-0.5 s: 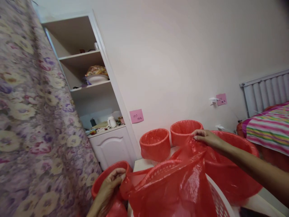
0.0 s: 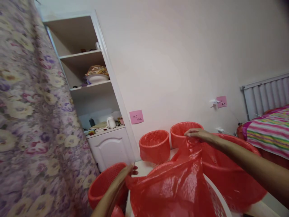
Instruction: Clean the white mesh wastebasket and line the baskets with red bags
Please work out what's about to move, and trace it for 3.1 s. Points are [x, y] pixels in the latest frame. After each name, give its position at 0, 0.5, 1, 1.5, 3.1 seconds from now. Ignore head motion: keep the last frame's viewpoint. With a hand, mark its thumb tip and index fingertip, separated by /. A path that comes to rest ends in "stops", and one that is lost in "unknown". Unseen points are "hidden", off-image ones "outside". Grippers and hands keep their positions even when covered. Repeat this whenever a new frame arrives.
red plastic bag: [171, 188] [168, 186] [174, 185] [165, 192] [175, 189]
right hand: [187, 135]/[185, 138] [176, 154]/[177, 153] [196, 139]/[190, 138] [202, 196]/[186, 179] [206, 128]/[195, 135]

